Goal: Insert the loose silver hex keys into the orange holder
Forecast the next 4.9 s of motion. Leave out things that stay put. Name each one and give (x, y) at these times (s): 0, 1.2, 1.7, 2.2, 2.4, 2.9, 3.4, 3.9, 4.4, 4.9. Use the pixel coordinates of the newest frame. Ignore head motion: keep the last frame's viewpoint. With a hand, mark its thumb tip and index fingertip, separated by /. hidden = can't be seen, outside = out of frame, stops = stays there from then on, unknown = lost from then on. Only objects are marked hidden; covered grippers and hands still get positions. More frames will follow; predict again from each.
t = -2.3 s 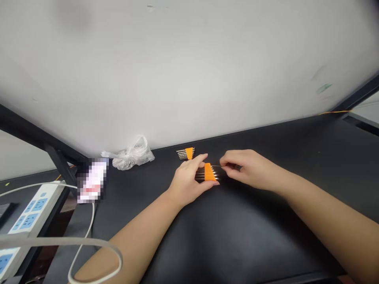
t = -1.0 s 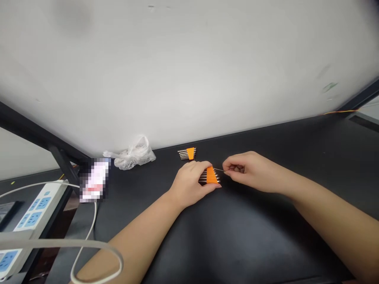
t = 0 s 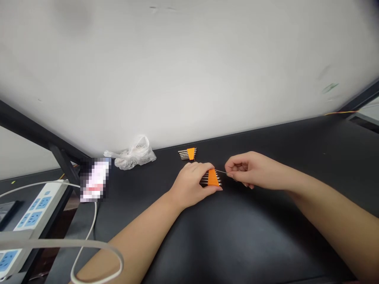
orange hex key holder: (213, 178) (208, 182) (224, 155) (225, 153) (230, 149) (238, 147) stops
orange hex key holder: (191, 153) (191, 153) (191, 154) (198, 162) (200, 164) (209, 168) (210, 171) (215, 174) (211, 173) (206, 171)
bunch of silver hex keys: (185, 154) (185, 154) (190, 160) (195, 166) (197, 169) (204, 172) (205, 175) (210, 181) (218, 164) (227, 157)
left hand: (223, 191)/(215, 171) (221, 188)/(220, 165) (196, 169)/(193, 152) (202, 171)/(200, 157) (203, 172)/(203, 159) (212, 178)/(213, 163) (215, 179)/(212, 167) (218, 182)/(214, 172) (216, 182)/(209, 173) (211, 179)/(205, 169)
right hand: (232, 176)/(232, 178) (212, 175)/(213, 175) (231, 159)/(230, 159) (229, 155)/(233, 158) (231, 152)/(232, 151) (217, 176)/(208, 157) (211, 166)/(207, 160) (212, 159)/(209, 163) (217, 150)/(217, 153) (227, 143)/(227, 148)

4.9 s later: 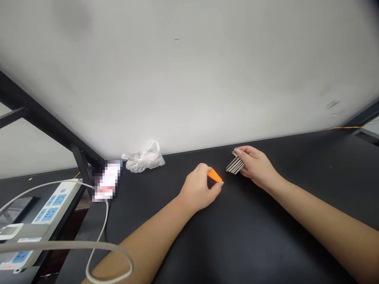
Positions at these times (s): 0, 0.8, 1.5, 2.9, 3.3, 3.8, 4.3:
orange hex key holder: (215, 176) (211, 172) (212, 170) (214, 167) (216, 167) (227, 176) (217, 168)
bunch of silver hex keys: (235, 164) (231, 185) (227, 182) (230, 175) stops
large silver hex key: hidden hidden hidden (223, 161) (225, 160) (227, 168) (217, 162)
left hand: (220, 184)/(214, 174) (216, 180)/(210, 169) (217, 178)/(210, 167) (217, 176)/(215, 161) (217, 177)/(217, 162) (225, 187)/(229, 170) (218, 178)/(217, 160)
right hand: (235, 151)/(234, 156) (224, 171)/(224, 170) (238, 179)/(224, 178) (240, 163)/(230, 161) (244, 163)/(232, 161) (235, 171)/(224, 169) (237, 169)/(235, 171)

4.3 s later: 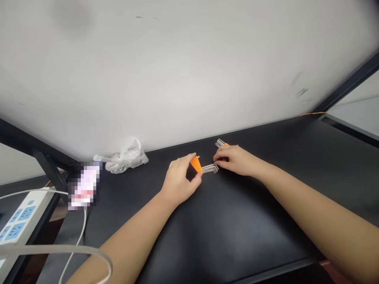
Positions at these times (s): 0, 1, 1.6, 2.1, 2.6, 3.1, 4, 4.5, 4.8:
orange hex key holder: (196, 164) (194, 164) (197, 167) (197, 171) (199, 172) (199, 169) (196, 167) stops
left hand: (199, 173)/(197, 155) (198, 174)/(196, 156) (200, 177)/(200, 160) (201, 180)/(200, 161) (203, 183)/(202, 165) (202, 180)/(202, 162) (200, 176)/(198, 158) stops
right hand: (218, 162)/(216, 164) (219, 159)/(209, 159) (216, 160)/(213, 162) (218, 163)/(210, 166) (209, 169)/(205, 171) (211, 164)/(207, 166) (224, 164)/(224, 165) (218, 164)/(215, 165) (216, 162)/(214, 164)

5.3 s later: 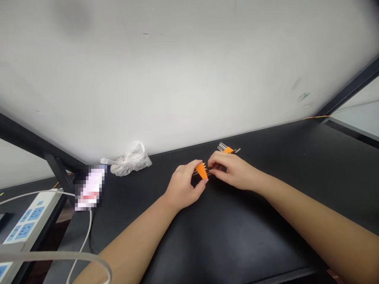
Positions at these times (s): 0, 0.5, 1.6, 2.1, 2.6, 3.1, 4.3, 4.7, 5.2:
orange hex key holder: (202, 170) (201, 169) (199, 168) (205, 174) (200, 168) (199, 168) (200, 169) (201, 171) (188, 160)
left hand: (205, 181)/(202, 163) (205, 180)/(202, 162) (203, 178)/(200, 161) (207, 183)/(208, 165) (204, 179)/(201, 161) (203, 178)/(200, 160) (203, 179)/(201, 161) (205, 182)/(202, 163) (194, 169)/(186, 154)
right hand: (215, 171)/(212, 171) (219, 170)/(217, 172) (220, 169)/(221, 172) (216, 173)/(214, 175) (212, 171)/(212, 172) (218, 170)/(216, 172) (220, 172)/(222, 175) (209, 173)/(210, 174) (213, 170)/(209, 171)

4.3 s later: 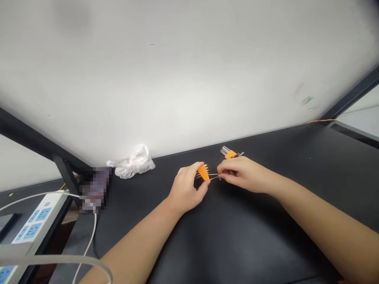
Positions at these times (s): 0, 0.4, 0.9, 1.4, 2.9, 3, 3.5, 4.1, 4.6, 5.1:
orange hex key holder: (203, 172) (204, 174) (191, 163) (195, 166) (204, 172) (203, 171) (195, 166) (199, 167) (201, 168) (202, 171)
smallest silver hex key: hidden hidden (212, 180) (212, 180) hidden hidden (210, 180) (213, 172) (211, 173) (214, 171)
left hand: (206, 182)/(204, 164) (209, 185)/(206, 166) (198, 172)/(190, 157) (200, 174)/(193, 158) (207, 182)/(205, 165) (206, 180)/(202, 163) (200, 174)/(193, 159) (202, 176)/(197, 160) (204, 177)/(200, 161) (207, 181)/(202, 164)
right hand: (223, 174)/(226, 178) (213, 176)/(214, 177) (217, 173)/(212, 174) (224, 177)/(224, 179) (218, 173)/(212, 175) (213, 173)/(210, 173) (217, 178)/(211, 176) (224, 178)/(224, 180) (223, 177)/(218, 180) (220, 172)/(219, 171)

